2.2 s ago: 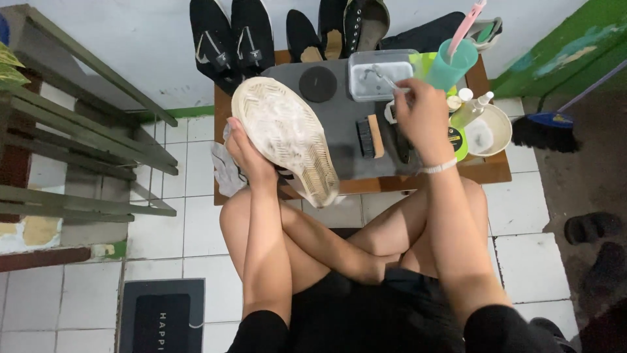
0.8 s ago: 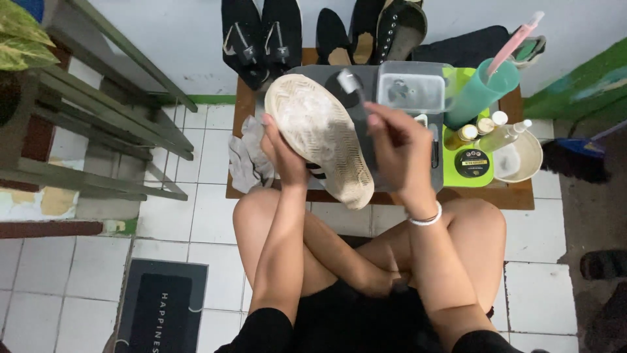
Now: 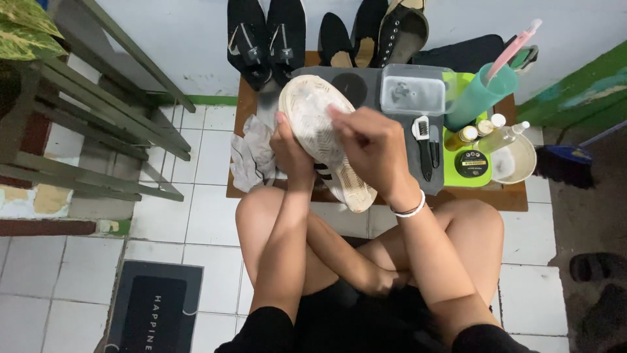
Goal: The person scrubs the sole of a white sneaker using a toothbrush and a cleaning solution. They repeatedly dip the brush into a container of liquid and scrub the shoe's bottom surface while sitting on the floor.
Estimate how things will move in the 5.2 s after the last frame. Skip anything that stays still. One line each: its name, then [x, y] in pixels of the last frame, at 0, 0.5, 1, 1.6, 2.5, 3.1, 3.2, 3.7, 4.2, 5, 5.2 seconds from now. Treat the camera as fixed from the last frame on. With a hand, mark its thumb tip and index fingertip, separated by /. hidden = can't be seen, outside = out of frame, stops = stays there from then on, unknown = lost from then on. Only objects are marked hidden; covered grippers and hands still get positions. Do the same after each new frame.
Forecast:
clear toothbrush with white bristles: [331, 112] [336, 107] [337, 109] [339, 104] [346, 117] [357, 107] [341, 120] [340, 139] [351, 146] [358, 153] [363, 146]
left hand: [279, 112]/[309, 122] [280, 108]/[306, 124] [282, 106]/[307, 131] [283, 110]/[310, 132] [285, 103]/[301, 114] [281, 110]/[309, 117] [285, 106]/[311, 117] [277, 104]/[304, 113] [276, 103]/[302, 105] [267, 94]/[296, 97] [277, 101]/[305, 103]
right hand: [339, 120]/[327, 122] [344, 116]/[333, 109] [344, 119]/[335, 115] [346, 111]/[337, 105] [354, 126]/[344, 117] [359, 129]/[348, 118] [349, 133]/[338, 131] [352, 149]/[338, 145] [362, 161]/[350, 151] [369, 167]/[357, 156] [372, 159]/[362, 148]

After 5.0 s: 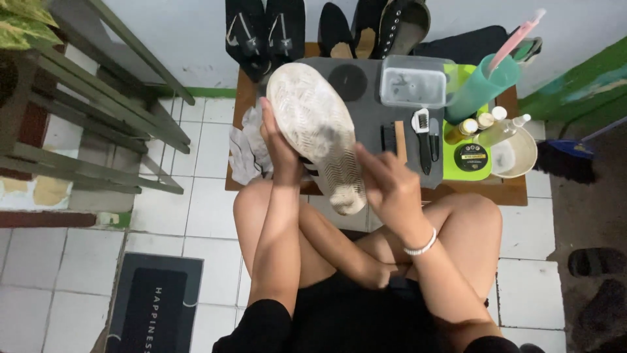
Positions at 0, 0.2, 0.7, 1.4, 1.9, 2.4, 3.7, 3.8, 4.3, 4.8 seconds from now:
white sneaker with black stripes: [317, 136] [321, 137] [315, 143] [314, 138] [327, 142] [331, 151] [336, 161] [336, 158] [333, 156] [332, 153]
clear toothbrush with white bristles: [356, 147] [361, 140] [349, 133] [355, 148] [357, 115] [357, 110] [349, 127] [360, 103] [363, 114] [366, 150]
left hand: [264, 88]/[293, 91] [274, 95]/[302, 97] [251, 97]/[272, 89] [279, 119]/[265, 89] [278, 93]/[306, 88] [291, 87]/[321, 99] [306, 105]/[321, 132] [312, 91]/[335, 130] [309, 91]/[336, 119] [306, 89]/[317, 105]
right hand: [367, 161]/[354, 150] [369, 153]/[359, 142] [359, 145]/[346, 132] [363, 162]/[352, 150] [368, 127]/[354, 115] [370, 123]/[355, 119] [376, 132]/[355, 130] [380, 113]/[365, 110] [394, 122]/[368, 118] [397, 158]/[393, 158]

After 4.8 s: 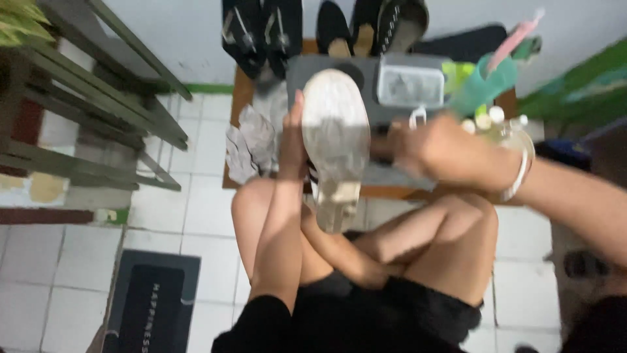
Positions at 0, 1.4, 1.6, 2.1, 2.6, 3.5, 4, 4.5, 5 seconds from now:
white sneaker with black stripes: [335, 148] [336, 137] [333, 136] [329, 134] [326, 130] [337, 122] [338, 127] [331, 131] [394, 128]
clear toothbrush with white bristles: [370, 145] [370, 134] [375, 138] [357, 135] [359, 129] [363, 140] [300, 131] [303, 136] [368, 128]
left hand: [308, 81]/[320, 98] [298, 82]/[323, 89] [292, 90]/[317, 93] [295, 89]/[295, 82] [294, 86]/[303, 84] [376, 149]/[366, 141] [297, 127]/[303, 133] [300, 132]/[307, 141] [368, 121]/[373, 132]
right hand: [402, 154]/[398, 153] [370, 155]/[370, 143] [378, 153]/[372, 142] [359, 151]/[365, 132] [356, 144]/[365, 131] [352, 155]/[378, 145] [332, 150]/[379, 129] [365, 145]/[375, 116] [409, 162]/[375, 150]

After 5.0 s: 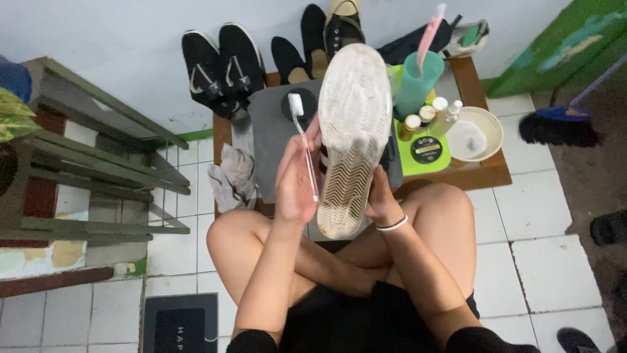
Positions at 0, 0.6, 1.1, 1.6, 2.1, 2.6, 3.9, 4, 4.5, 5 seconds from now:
white sneaker with black stripes: [351, 140] [364, 140] [357, 151] [353, 160] [359, 152] [353, 163] [351, 174] [351, 163] [351, 166] [352, 170]
clear toothbrush with white bristles: [307, 148] [341, 114] [346, 116] [352, 142] [320, 119] [317, 135] [344, 158] [313, 122] [326, 131] [332, 134]
left hand: [304, 143]/[313, 151] [338, 124]/[341, 101] [326, 130]/[350, 108] [325, 162]/[359, 134] [300, 142]/[324, 115] [292, 150]/[322, 129] [315, 174]/[346, 158] [290, 136]/[319, 117] [297, 141]/[331, 124] [304, 153]/[333, 131]
right hand: [385, 166]/[352, 161] [403, 143]/[354, 146] [399, 154]/[357, 157] [395, 156]/[360, 165] [397, 149]/[352, 153] [394, 152]/[352, 157] [391, 152]/[354, 158] [389, 153]/[352, 160] [389, 151]/[354, 159] [387, 155]/[355, 165]

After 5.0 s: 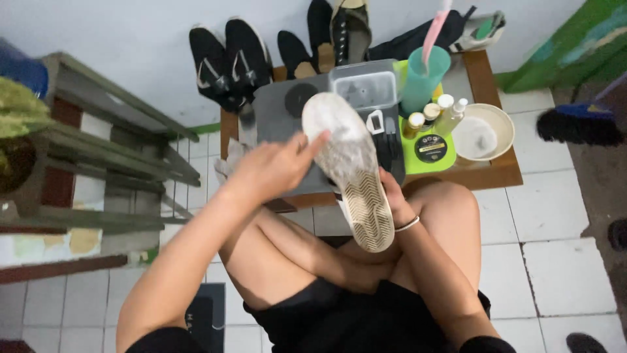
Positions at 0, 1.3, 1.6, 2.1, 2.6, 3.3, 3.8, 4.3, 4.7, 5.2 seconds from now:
white sneaker with black stripes: [351, 171] [348, 166] [351, 161] [350, 166] [354, 163] [352, 163] [353, 165] [355, 159] [355, 163] [359, 159]
clear toothbrush with white bristles: [325, 136] [331, 131] [329, 141] [348, 158] [350, 166] [328, 144] [306, 120] [300, 97] [311, 120] [338, 162]
left hand: [298, 156]/[326, 133] [310, 152]/[335, 129] [306, 159]/[331, 140] [322, 178]/[350, 164] [320, 184]/[350, 167] [305, 163]/[331, 144] [291, 143]/[312, 118] [284, 128]/[305, 98] [293, 144]/[315, 119] [313, 184]/[343, 157]

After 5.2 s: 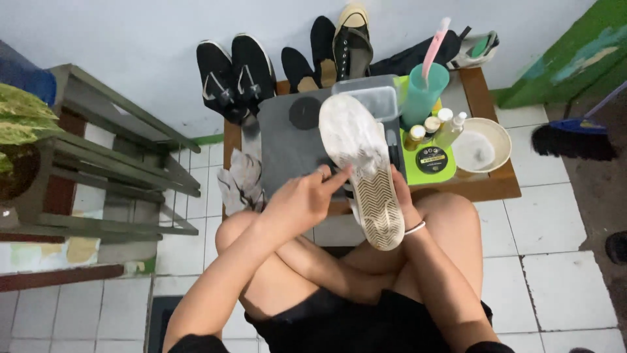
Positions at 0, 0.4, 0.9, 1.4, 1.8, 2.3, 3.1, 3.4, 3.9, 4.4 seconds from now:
white sneaker with black stripes: [364, 170] [366, 167] [368, 166] [367, 162] [365, 165] [366, 161] [365, 165] [367, 167] [382, 158] [426, 154]
clear toothbrush with white bristles: [349, 171] [333, 143] [339, 149] [327, 133] [348, 160] [337, 120] [365, 159] [357, 154] [329, 102] [350, 96]
left hand: [323, 191]/[353, 166] [316, 173]/[332, 140] [316, 172]/[342, 150] [305, 157]/[328, 131] [322, 183]/[352, 158] [316, 147]/[341, 117] [338, 175]/[372, 158] [329, 175]/[360, 152] [315, 125]/[333, 101] [345, 105]/[346, 106]
right hand: [394, 163]/[367, 170] [397, 157]/[367, 162] [398, 157]/[375, 162] [396, 153]/[369, 156] [394, 160]/[367, 164] [396, 159]/[368, 163] [394, 160]/[374, 163] [395, 155]/[376, 163] [406, 153]/[378, 159] [433, 159]/[402, 164]

